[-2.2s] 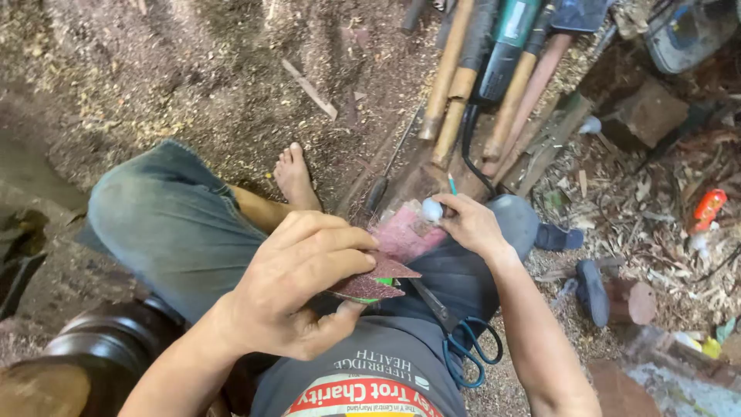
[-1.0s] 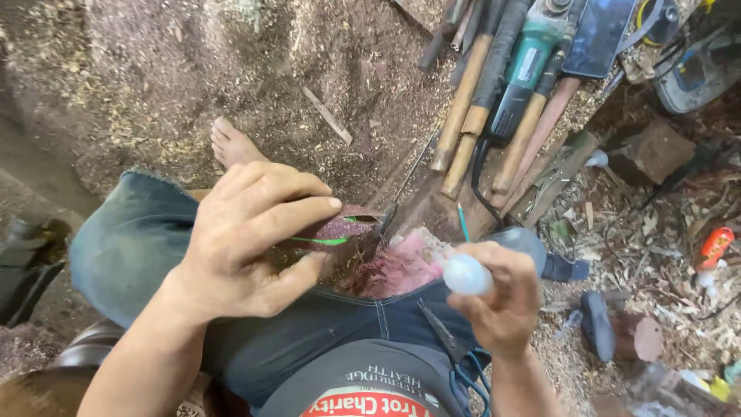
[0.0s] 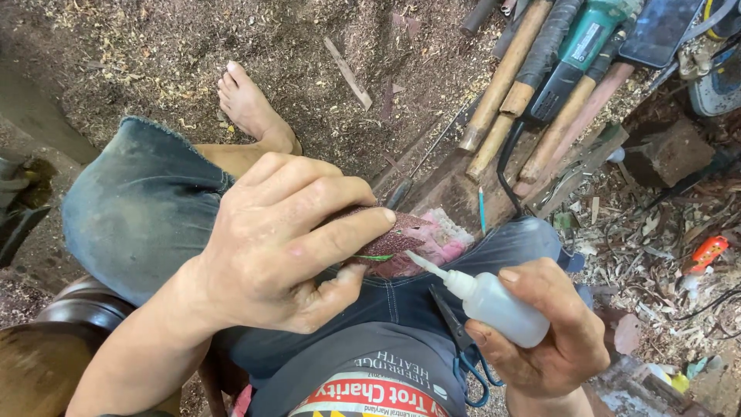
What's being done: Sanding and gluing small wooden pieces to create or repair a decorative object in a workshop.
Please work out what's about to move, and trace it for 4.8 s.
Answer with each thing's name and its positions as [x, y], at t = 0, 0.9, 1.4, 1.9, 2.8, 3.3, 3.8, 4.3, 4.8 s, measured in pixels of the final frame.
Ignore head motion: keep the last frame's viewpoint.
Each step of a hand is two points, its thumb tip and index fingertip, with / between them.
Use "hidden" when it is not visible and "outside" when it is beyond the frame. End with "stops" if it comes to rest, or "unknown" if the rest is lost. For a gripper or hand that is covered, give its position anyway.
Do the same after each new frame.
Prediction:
green cylinder wrapped in red sandpaper: [368, 237] [369, 242] [372, 244] [371, 241] [367, 238] [363, 229] [419, 282] [417, 322] [417, 311]
small white glue bottle: [498, 307] [491, 315] [491, 320] [490, 320] [535, 301] [454, 214] [471, 226] stops
left hand: [352, 256]/[384, 213] [351, 261]/[383, 217] [356, 259]/[390, 219] [351, 259]/[386, 219] [354, 259]/[374, 211] [337, 252]/[386, 172] [425, 336]/[443, 250] [412, 390]/[437, 287] [419, 350]/[435, 278]
right hand: [474, 321]/[517, 277] [461, 322]/[512, 288] [461, 324]/[494, 307] [460, 322]/[494, 304] [521, 315]/[573, 292] [447, 222]/[471, 188] [405, 313]/[421, 223] [427, 299]/[399, 260] [433, 291]/[408, 267]

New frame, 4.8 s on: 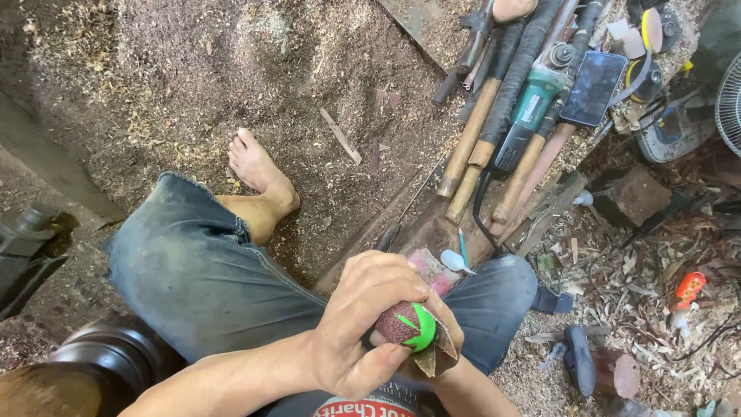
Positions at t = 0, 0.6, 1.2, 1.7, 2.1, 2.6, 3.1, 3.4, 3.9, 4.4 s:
green cylinder wrapped in red sandpaper: [406, 328] [412, 317] [409, 299] [397, 293] [408, 288] [402, 283] [405, 287] [408, 295] [415, 307] [415, 290]
left hand: [404, 351]/[415, 288] [410, 337]/[419, 277] [403, 315]/[416, 262] [388, 311]/[403, 265] [381, 293]/[400, 265] [408, 293]/[407, 256] [401, 313]/[404, 256] [406, 323]/[409, 266] [407, 361]/[421, 283] [402, 301]/[416, 260]
right hand: [423, 316]/[399, 294] [400, 339]/[428, 291] [401, 329]/[434, 281] [401, 317]/[422, 272] [424, 313]/[424, 260] [414, 307]/[436, 265] [435, 306]/[421, 245] [435, 315]/[421, 261] [422, 327]/[432, 267] [429, 318]/[428, 247]

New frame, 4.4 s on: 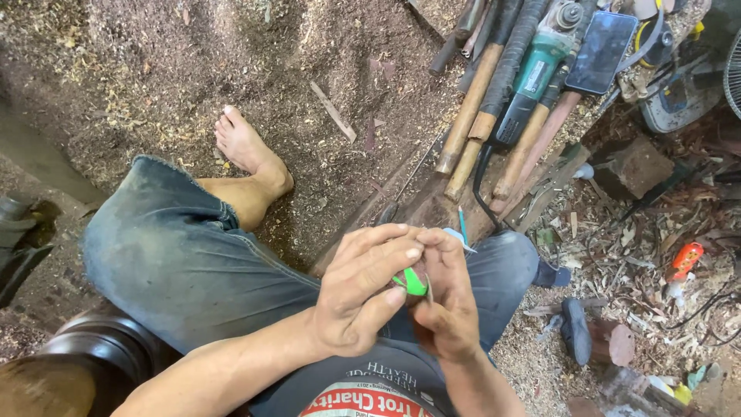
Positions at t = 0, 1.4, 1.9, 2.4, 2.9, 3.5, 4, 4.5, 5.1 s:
green cylinder wrapped in red sandpaper: [411, 279] [398, 300] [403, 297] [406, 294] [412, 305] [410, 314] [411, 316] [421, 322] [412, 303]
large scissors with teal handles: hidden [495, 264] [549, 264] [442, 290] [447, 302] [449, 308] [452, 309] [462, 312] [482, 273]
left hand: [396, 291]/[411, 249] [400, 325]/[417, 270] [416, 338]/[416, 266] [412, 339]/[404, 264] [415, 349]/[418, 277] [413, 355]/[420, 288] [414, 358]/[420, 290] [426, 362]/[433, 292] [394, 335]/[438, 257]
right hand: [426, 309]/[424, 233] [438, 277]/[467, 247] [480, 308]/[502, 252] [410, 321]/[439, 259] [424, 321]/[447, 266] [432, 321]/[449, 281] [439, 318]/[454, 282] [439, 310]/[459, 281] [449, 322]/[439, 245]

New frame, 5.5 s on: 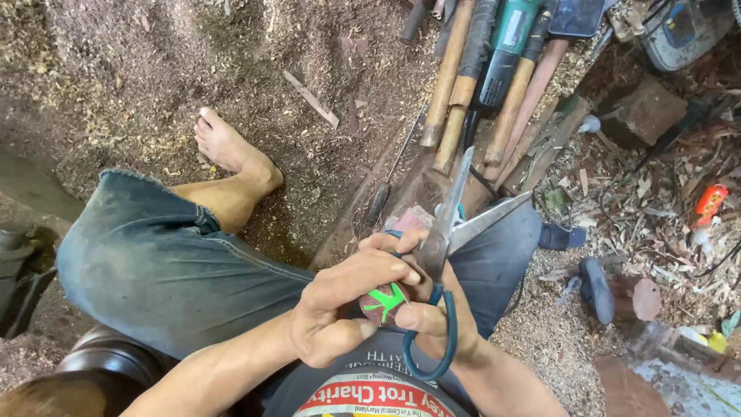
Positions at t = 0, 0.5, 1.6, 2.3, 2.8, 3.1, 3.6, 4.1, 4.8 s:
green cylinder wrapped in red sandpaper: [383, 302] [383, 305] [391, 275] [353, 263] [383, 255] [354, 260] [353, 268] [351, 277] [352, 287]
large scissors with teal handles: [435, 250] [426, 244] [511, 239] [480, 268] [469, 270] [453, 274] [431, 291] [433, 298] [436, 298]
left hand: [366, 326]/[401, 273] [365, 326]/[405, 281] [404, 315]/[393, 225] [369, 296]/[363, 291] [370, 309]/[317, 192] [364, 301]/[329, 216] [379, 308]/[320, 235] [378, 307]/[306, 253] [378, 314]/[309, 264]
right hand: [409, 320]/[397, 245] [402, 315]/[385, 225] [444, 260]/[471, 225] [443, 334]/[444, 258] [405, 302]/[434, 247] [425, 322]/[448, 241] [409, 346]/[429, 257] [413, 348]/[433, 268] [420, 320]/[448, 275]

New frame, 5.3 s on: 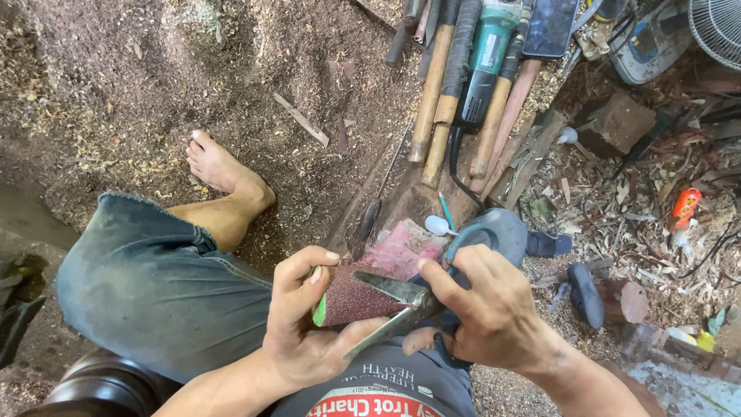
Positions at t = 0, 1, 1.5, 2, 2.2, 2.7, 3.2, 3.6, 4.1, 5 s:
green cylinder wrapped in red sandpaper: [355, 297] [356, 295] [334, 275] [356, 293] [355, 296] [355, 297] [357, 303] [355, 303] [346, 292] [369, 294]
large scissors with teal handles: [425, 302] [431, 302] [490, 327] [430, 309] [428, 305] [420, 301] [418, 309] [420, 311] [475, 290] [461, 328]
left hand: [382, 323]/[318, 271] [380, 334]/[321, 268] [355, 312]/[301, 242] [373, 326]/[332, 261] [373, 327]/[330, 266] [378, 323]/[329, 271] [378, 335]/[330, 273] [386, 341]/[330, 271] [365, 329]/[336, 248] [370, 326]/[365, 262]
right hand: [403, 351]/[425, 264] [412, 351]/[430, 261] [471, 366]/[484, 290] [422, 361]/[431, 272] [417, 357]/[430, 265] [405, 360]/[421, 263] [409, 382]/[419, 273] [415, 381]/[430, 284] [465, 315]/[486, 265] [370, 320]/[395, 273]

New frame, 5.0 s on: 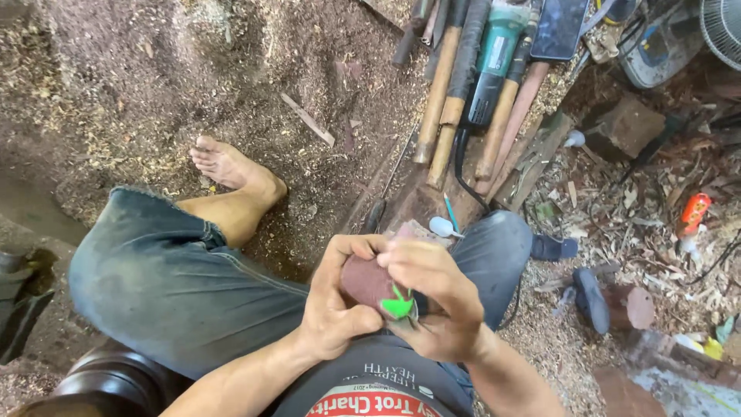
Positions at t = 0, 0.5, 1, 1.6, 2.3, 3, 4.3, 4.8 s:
green cylinder wrapped in red sandpaper: [374, 286] [368, 289] [356, 289] [384, 293] [382, 307] [396, 300] [311, 257] [288, 251]
small white glue bottle: [442, 227] [442, 227] [442, 227] [442, 227] [442, 227] [442, 227] [435, 219] [453, 274]
large scissors with teal handles: [466, 320] [449, 363] stops
left hand: [375, 318]/[370, 255] [386, 333]/[359, 258] [370, 322]/[354, 259] [377, 324]/[381, 245] [386, 340]/[387, 272] [392, 315]/[393, 262] [311, 273]/[294, 233] [292, 266]/[269, 225]
right hand: [374, 312]/[400, 266] [380, 313]/[383, 284] [386, 301]/[372, 284] [417, 294]/[397, 262] [419, 327]/[372, 265] [418, 312]/[390, 263] [444, 238]/[442, 203] [433, 293]/[453, 250]

